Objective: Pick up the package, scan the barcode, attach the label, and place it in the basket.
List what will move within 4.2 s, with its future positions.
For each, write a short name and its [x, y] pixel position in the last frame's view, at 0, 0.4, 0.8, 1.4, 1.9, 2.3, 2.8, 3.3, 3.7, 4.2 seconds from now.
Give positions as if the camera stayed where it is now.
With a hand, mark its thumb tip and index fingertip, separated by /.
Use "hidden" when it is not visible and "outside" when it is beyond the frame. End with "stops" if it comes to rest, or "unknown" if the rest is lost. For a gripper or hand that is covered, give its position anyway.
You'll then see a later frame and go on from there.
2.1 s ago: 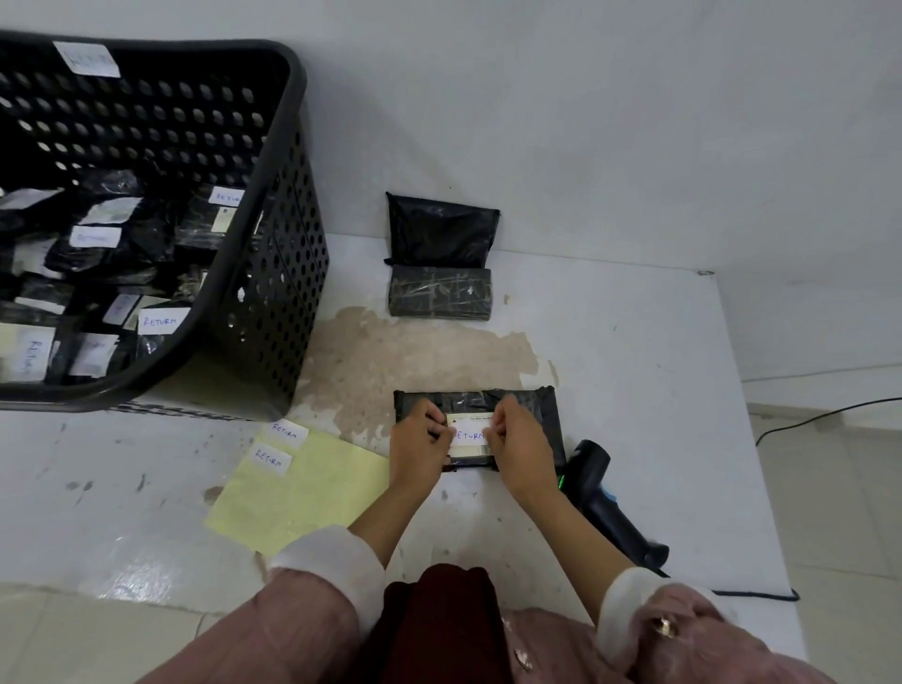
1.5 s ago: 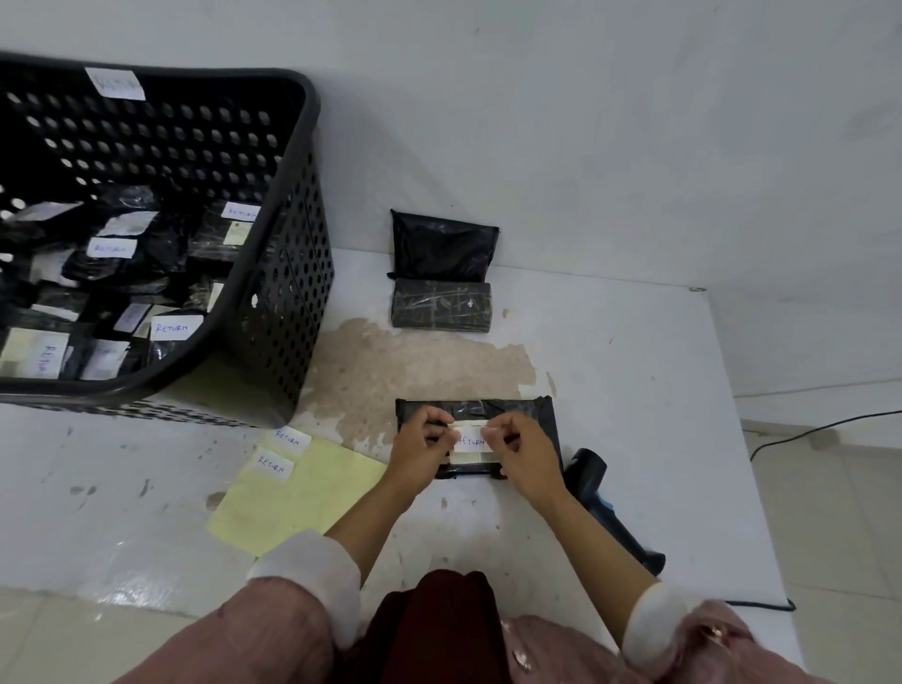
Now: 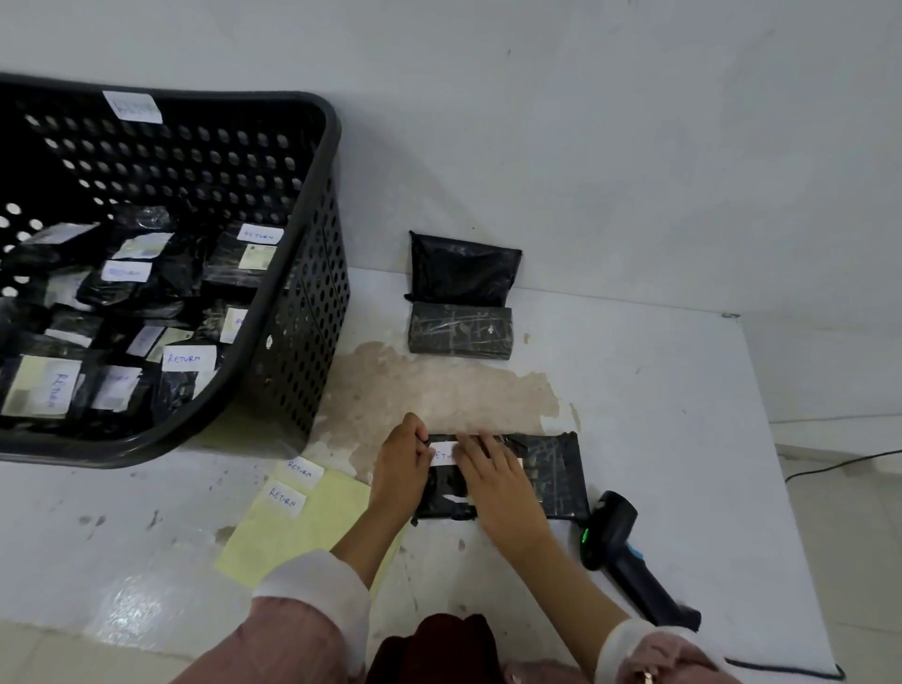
long flat black package: [502, 477] [502, 477] [502, 477] [505, 458] [564, 483] [564, 491] [16, 205] [46, 302] [128, 343] [128, 341]
white RETURN label: [445, 453] [457, 453] [452, 452] [449, 426] [500, 419] [485, 394] outside [104, 245] [171, 303] [162, 303]
left hand: [426, 450]/[425, 443] [437, 455]/[442, 423] [457, 490]/[421, 439] [455, 439]/[401, 396] [467, 396]/[471, 410] [410, 356]/[456, 393] outside [6, 266]/[39, 276] [89, 340]/[93, 330] [93, 319]/[113, 299]
right hand: [478, 502]/[461, 463] [458, 484]/[468, 429] [456, 506]/[467, 430] [484, 465]/[464, 406] [488, 440]/[509, 381] [508, 388]/[535, 411] [239, 46]/[222, 89] [183, 234]/[240, 240] [193, 235]/[250, 243] [190, 239]/[235, 237]

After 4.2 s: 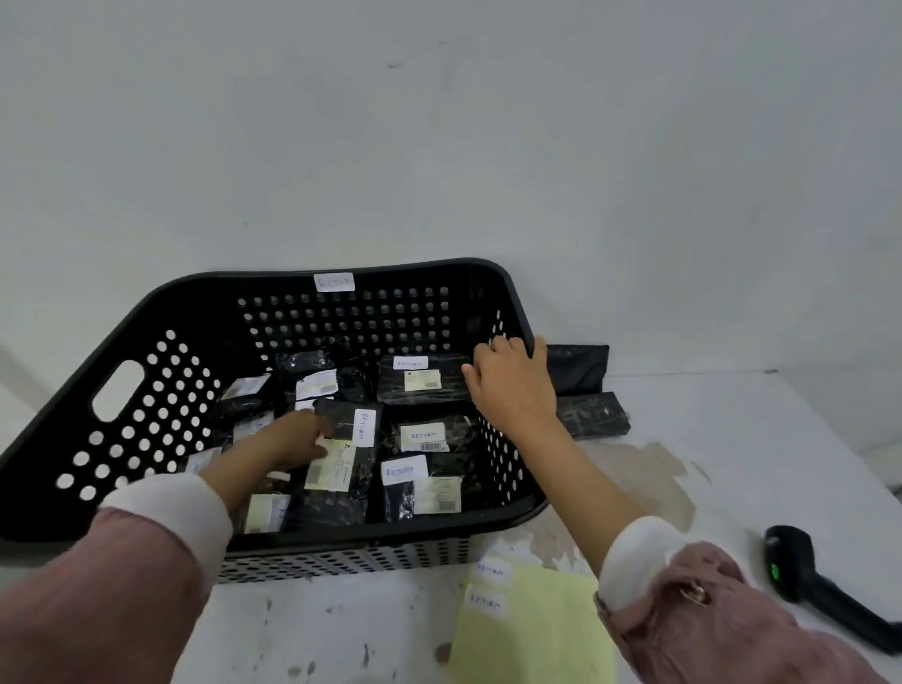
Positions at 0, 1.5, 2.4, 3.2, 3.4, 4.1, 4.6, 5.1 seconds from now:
grey taped box package: [586, 416] [586, 416] [618, 425] [665, 380] [669, 384] [674, 538] [683, 557] [677, 558]
black barcode scanner: [817, 585] [748, 473] [743, 479] [894, 394] outside [803, 565] [786, 578] [798, 573]
left hand: [324, 448]/[326, 430] [567, 454]/[557, 400] [599, 414]/[593, 422] [625, 371]/[633, 374] [632, 373]/[636, 375] [625, 503]/[633, 529] [641, 558]/[624, 551] [499, 615]/[489, 602]
right hand: [468, 359]/[480, 356] [735, 481]/[744, 443] [741, 491]/[749, 490] [871, 399]/[878, 409] [890, 412]/[895, 424] [797, 580]/[793, 544] [785, 599]/[798, 548] [725, 569]/[711, 530]

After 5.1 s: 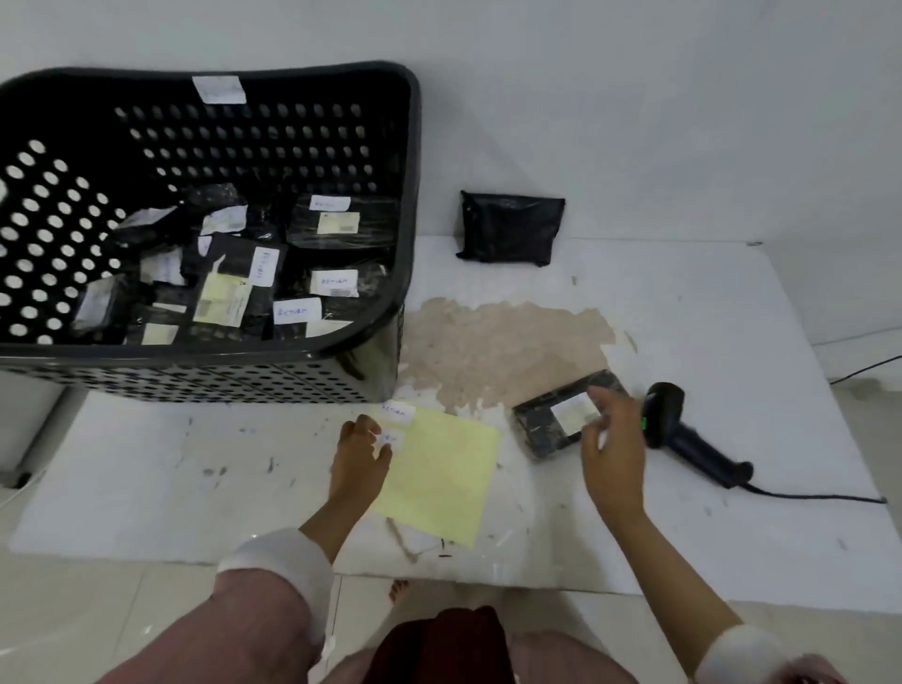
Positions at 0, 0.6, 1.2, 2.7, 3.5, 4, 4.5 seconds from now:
white RETURN label: [388, 439] [388, 439] hidden hidden [377, 410] [422, 404] [457, 412]
left hand: [384, 446]/[378, 435] [409, 440]/[381, 421] [393, 430]/[390, 433] [322, 420]/[324, 427] [355, 405]/[362, 409] [398, 411]/[411, 386] [455, 365]/[469, 383]
right hand: [597, 425]/[594, 389] [450, 462]/[449, 426] [420, 478]/[413, 429] [414, 489]/[404, 439] [395, 400]/[396, 395] [440, 388]/[446, 373] [457, 379]/[454, 366]

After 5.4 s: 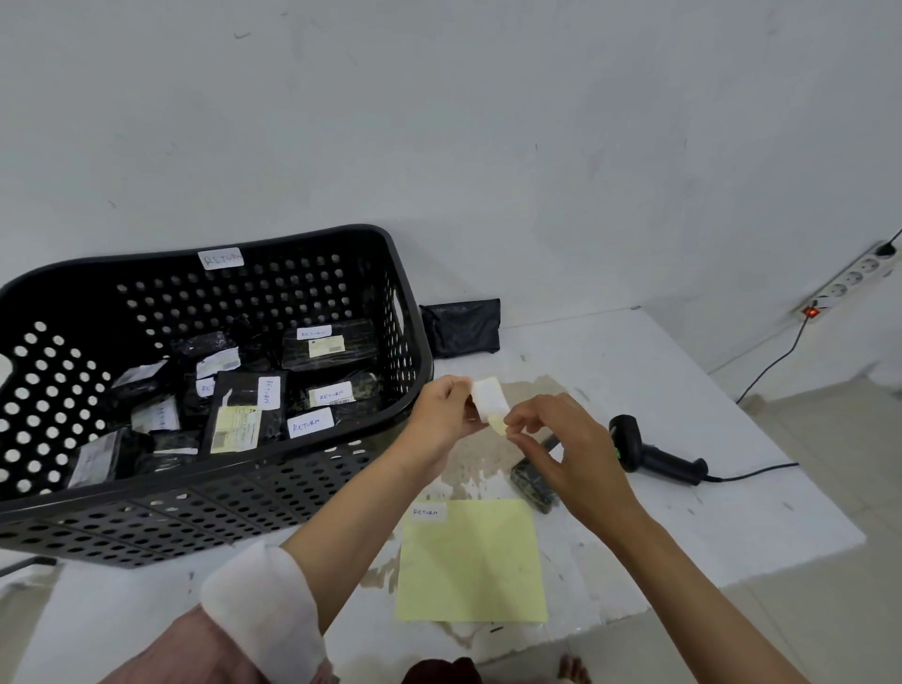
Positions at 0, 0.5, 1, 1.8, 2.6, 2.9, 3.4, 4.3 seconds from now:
white RETURN label: [489, 399] [485, 375] [531, 369] [598, 361] [564, 362] [551, 403] [534, 454] [553, 451]
left hand: [467, 380]/[487, 391] [459, 347]/[472, 366] [506, 364]/[502, 381] [606, 372]/[583, 364] [571, 360]/[574, 364] [546, 412]/[546, 408] [519, 466]/[519, 464] [538, 458]/[538, 460]
right hand: [514, 432]/[510, 426] [491, 479]/[471, 471] [527, 356]/[502, 377] [585, 369]/[596, 356] [571, 360]/[572, 364] [557, 395]/[558, 383] [541, 441]/[545, 442] [557, 436]/[564, 436]

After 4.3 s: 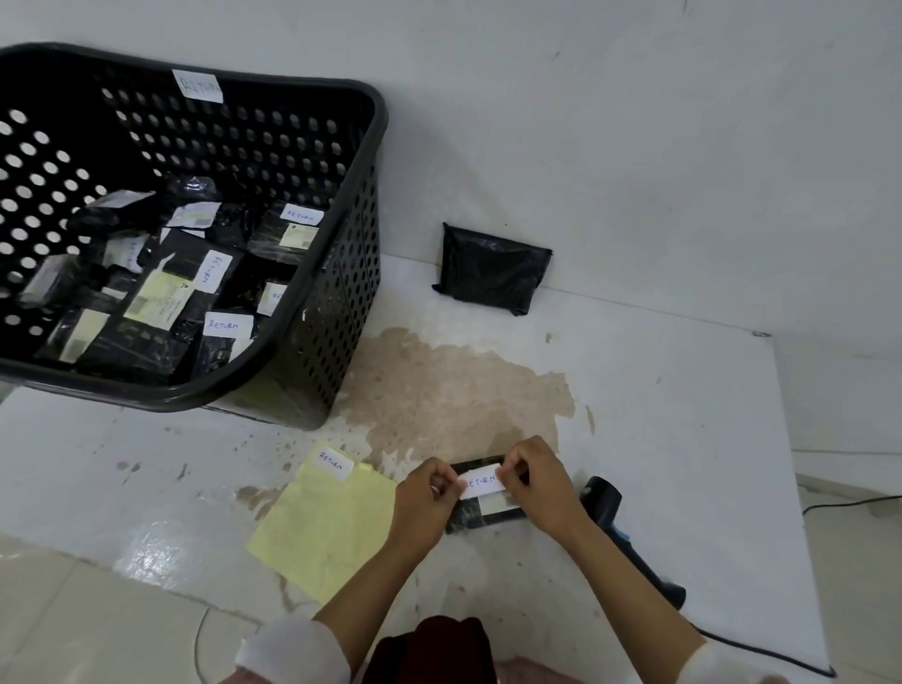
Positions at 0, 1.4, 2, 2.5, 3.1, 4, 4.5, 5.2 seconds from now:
grey taped box package: [496, 492] [504, 454] [418, 228] [169, 221] [89, 172] [280, 296] [257, 291] [257, 291]
white RETURN label: [482, 482] [498, 450] [362, 246] [107, 240] [56, 187] [254, 291] stops
left hand: [460, 480]/[455, 484] [486, 434]/[456, 422] [343, 199]/[353, 190] [96, 182]/[132, 210] [3, 130]/[54, 161] [234, 286]/[252, 263] [219, 189]/[249, 186] [494, 367]/[506, 350]
right hand: [501, 466]/[506, 473] [490, 484]/[517, 432] [405, 229]/[521, 142] [102, 241]/[229, 148] [257, 238]/[284, 179] [275, 272]/[294, 246] [268, 244]/[328, 214] [597, 554]/[620, 524]

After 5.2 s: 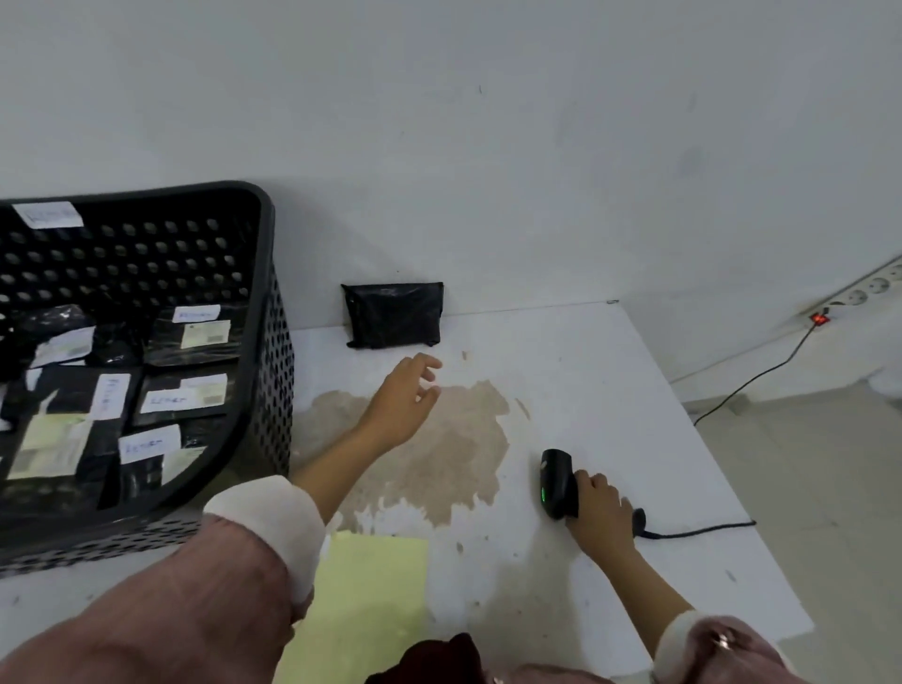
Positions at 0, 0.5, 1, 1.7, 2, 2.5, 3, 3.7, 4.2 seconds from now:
small black pouch package: [393, 315] [402, 307] [397, 311] [414, 372] [481, 431] [515, 467] [512, 472] stops
black barcode scanner: [575, 495] [565, 415] [561, 414] [561, 424] [574, 438] [604, 467] [614, 437] [636, 456] [641, 451]
left hand: [436, 385]/[440, 367] [409, 315]/[401, 289] [411, 302]/[407, 300] [421, 400]/[422, 404] [489, 495]/[499, 482] [473, 494]/[498, 449] [497, 561]/[495, 486] [501, 584]/[492, 498] [503, 581]/[493, 500]
right hand: [571, 513]/[578, 481] [558, 427]/[567, 423] [552, 427]/[559, 413] [554, 436]/[560, 422] [564, 455]/[572, 441] [597, 480]/[606, 477] [595, 418]/[598, 442] [614, 426]/[622, 477] [622, 423]/[625, 465]

